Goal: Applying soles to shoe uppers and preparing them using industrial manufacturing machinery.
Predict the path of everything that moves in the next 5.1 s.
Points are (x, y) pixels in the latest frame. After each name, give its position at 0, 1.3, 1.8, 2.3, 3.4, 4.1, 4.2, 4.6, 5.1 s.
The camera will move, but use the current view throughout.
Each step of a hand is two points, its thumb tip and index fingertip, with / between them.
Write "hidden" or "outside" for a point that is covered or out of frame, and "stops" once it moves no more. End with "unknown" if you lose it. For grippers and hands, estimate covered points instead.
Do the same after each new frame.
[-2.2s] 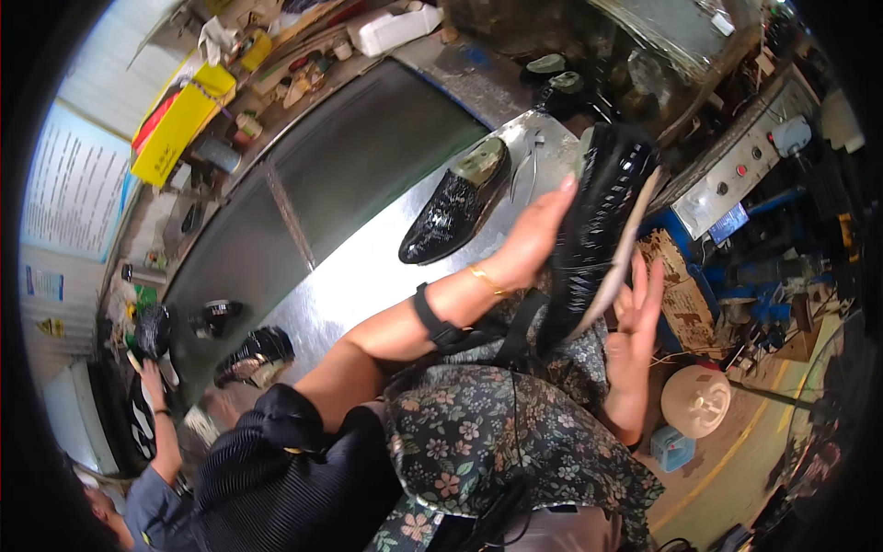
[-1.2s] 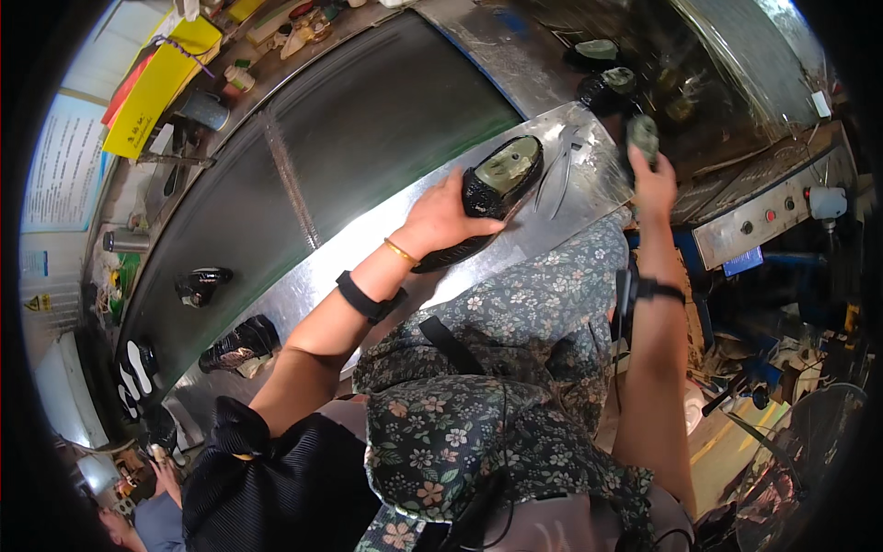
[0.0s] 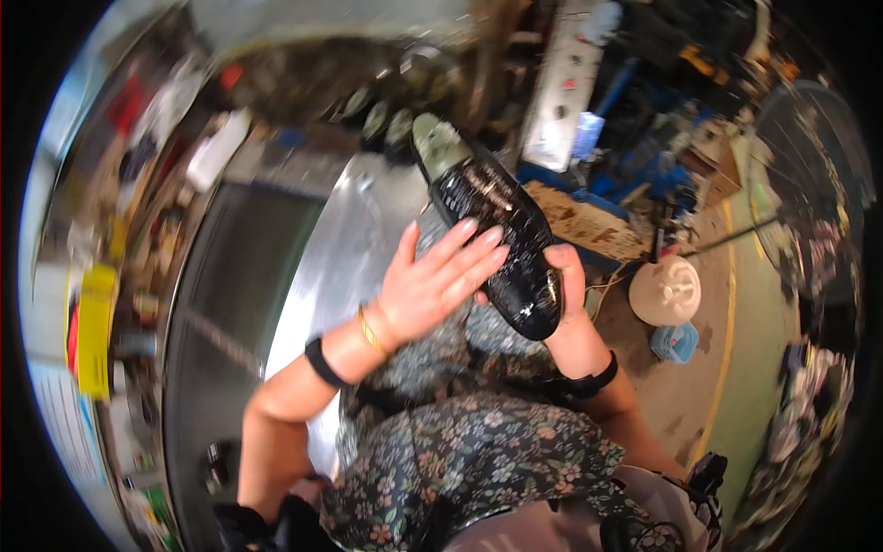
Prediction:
black patent loafer on a last: (493, 225) (728, 117) hidden hidden (698, 149) stops
black patent loafer on a last: (261, 501) (261, 501) (261, 501) (265, 508) (449, 326) (446, 323) (447, 325) (445, 310) (441, 330)
left hand: (475, 283)/(500, 249) (432, 348)/(438, 334) (283, 394)/(267, 383) (269, 539)/(239, 524) (432, 230)/(456, 245) (448, 290)/(411, 242) (446, 289)/(413, 245) (437, 268)/(424, 223) (432, 283)/(421, 255)
right hand: (553, 248)/(497, 219) (691, 143)/(705, 116) unknown

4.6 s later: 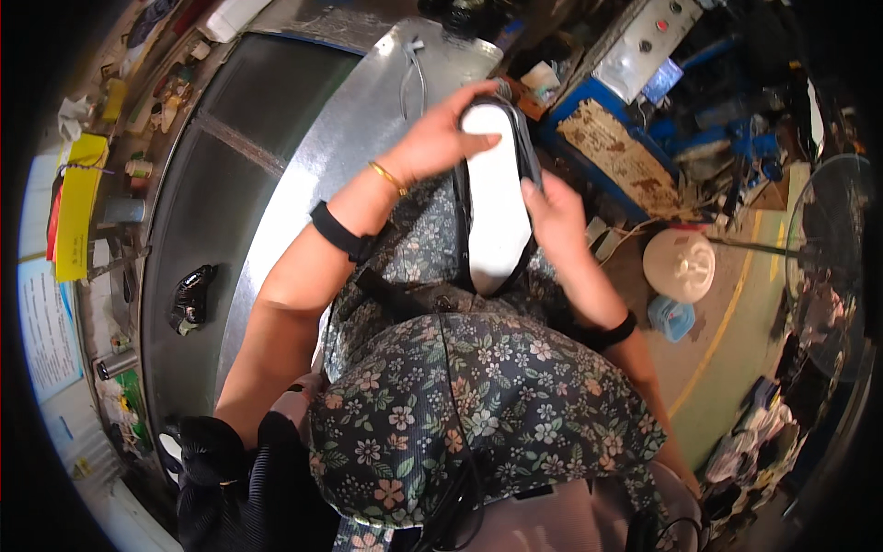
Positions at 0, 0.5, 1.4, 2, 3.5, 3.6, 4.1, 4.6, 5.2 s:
black patent loafer on a last: (494, 193) (484, 211) (446, 191) (466, 273) (496, 264) (496, 268) (501, 265) (510, 270) (486, 261)
metal lasting pliers: (413, 76) (413, 76) (413, 76) (413, 76) (580, 269) (577, 252) (572, 252) (572, 279) (587, 256)
left hand: (499, 142)/(495, 91) (486, 159)/(477, 127) (446, 142)/(421, 129) (445, 200)/(465, 180) (523, 259)/(529, 237) (522, 263)/(528, 232) (522, 261)/(530, 225) (560, 256)/(549, 265) (543, 267)/(534, 242)
right hand: (521, 189)/(513, 175) (501, 171)/(491, 186) (457, 183)/(464, 160) (512, 252)/(496, 222) (588, 309)/(580, 304) (586, 288)/(577, 286) (575, 283)/(581, 278) (575, 296)/(581, 284) (574, 279)/(574, 286)

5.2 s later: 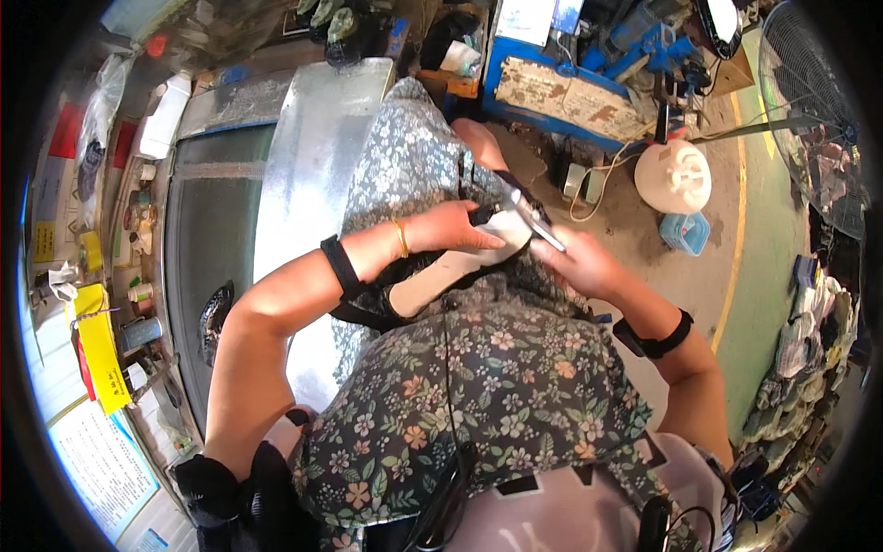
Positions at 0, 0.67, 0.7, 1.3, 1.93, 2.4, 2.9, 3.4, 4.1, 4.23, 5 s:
black patent loafer on a last: (719, 23) (719, 23) (719, 23) outside (457, 161) (434, 280) (440, 283) (454, 274) (457, 265) (456, 267) (468, 262)
black patent loafer on a last: (444, 265) (278, 215) (276, 211) (299, 214) stops
metal lasting pliers: (535, 224) (348, 121) (336, 118) (326, 122) (322, 117) (320, 114) (354, 106) (541, 221) (515, 239) (525, 247) (533, 241)
left hand: (501, 249)/(491, 224) (324, 222)/(283, 191) (326, 229)/(294, 196) (372, 252)/(369, 229) (337, 128)/(331, 94) (472, 291)/(466, 239) (491, 282)/(482, 235) (486, 274)/(484, 241) (488, 256)/(477, 227) (490, 262)/(484, 233) (500, 269)/(481, 214)
right hand: (536, 248)/(544, 253) (387, 156)/(392, 144) (372, 145)/(376, 134) outside (560, 206)/(525, 166) (325, 136)/(328, 126) (348, 100)/(354, 94) (550, 247)/(551, 246) (532, 258)/(538, 281) (538, 264)/(547, 280) (548, 252)/(555, 241)

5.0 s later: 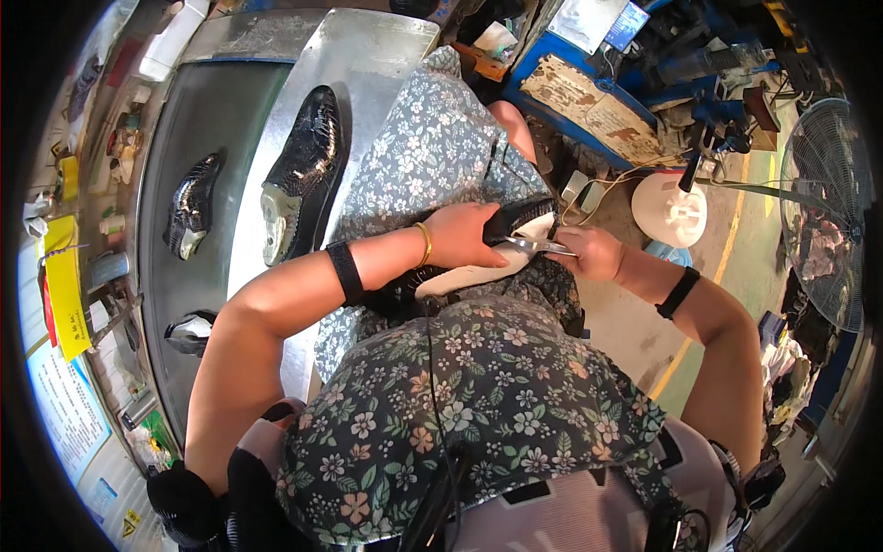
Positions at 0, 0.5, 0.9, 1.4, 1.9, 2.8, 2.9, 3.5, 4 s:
black patent loafer on a last: (476, 257) (478, 261) (467, 263) (461, 256) (338, 204) outside stops
black patent loafer on a last: (304, 175) (304, 175) (304, 175) (304, 175) (304, 175) (316, 179) (316, 195) (376, 208) (781, 69)
metal lasting pliers: (538, 246) (548, 267) (543, 244) (536, 238) (425, 48) (358, 72) stops
left hand: (503, 268)/(491, 207) (522, 255)/(501, 234) (511, 260)/(495, 228) (507, 263)/(479, 230) (313, 175)/(365, 164) (326, 251)/(276, 207) (315, 260)/(289, 225) (313, 167)/(351, 156) (386, 222)/(392, 206)
right hand: (550, 260)/(559, 250) (564, 283)/(572, 271) (546, 266)/(562, 272) (542, 252)/(552, 266) (431, 79)/(439, 60) (313, 25)/(309, 4) (276, 103)/(267, 77) (428, 287)/(411, 195) (765, 97)/(783, 74)

